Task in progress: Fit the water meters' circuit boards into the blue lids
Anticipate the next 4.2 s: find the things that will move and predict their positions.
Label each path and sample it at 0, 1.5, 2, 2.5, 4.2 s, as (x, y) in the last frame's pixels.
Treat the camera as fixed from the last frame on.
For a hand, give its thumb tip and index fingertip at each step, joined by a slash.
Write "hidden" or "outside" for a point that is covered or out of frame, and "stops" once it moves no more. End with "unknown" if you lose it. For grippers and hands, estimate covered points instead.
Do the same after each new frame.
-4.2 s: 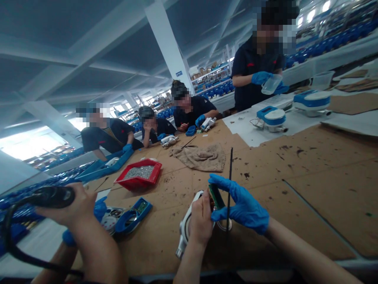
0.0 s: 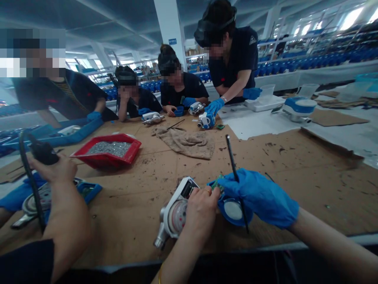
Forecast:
thin black stick: (237, 185) hidden hidden (268, 161) (246, 171)
white water meter body: (177, 211) (179, 211) (180, 210) (181, 212) (187, 208)
left hand: (213, 195)/(216, 197) (216, 194)/(219, 193) (214, 193)/(218, 191) (213, 192)/(216, 194) (181, 185)/(181, 181)

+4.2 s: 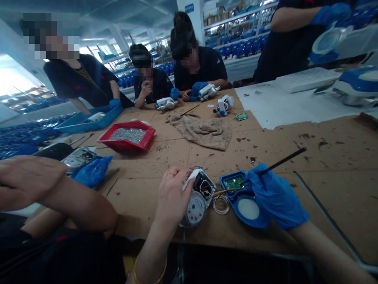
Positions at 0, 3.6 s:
white water meter body: (196, 200) (121, 269)
left hand: (190, 177)/(191, 172) (147, 203)/(151, 208)

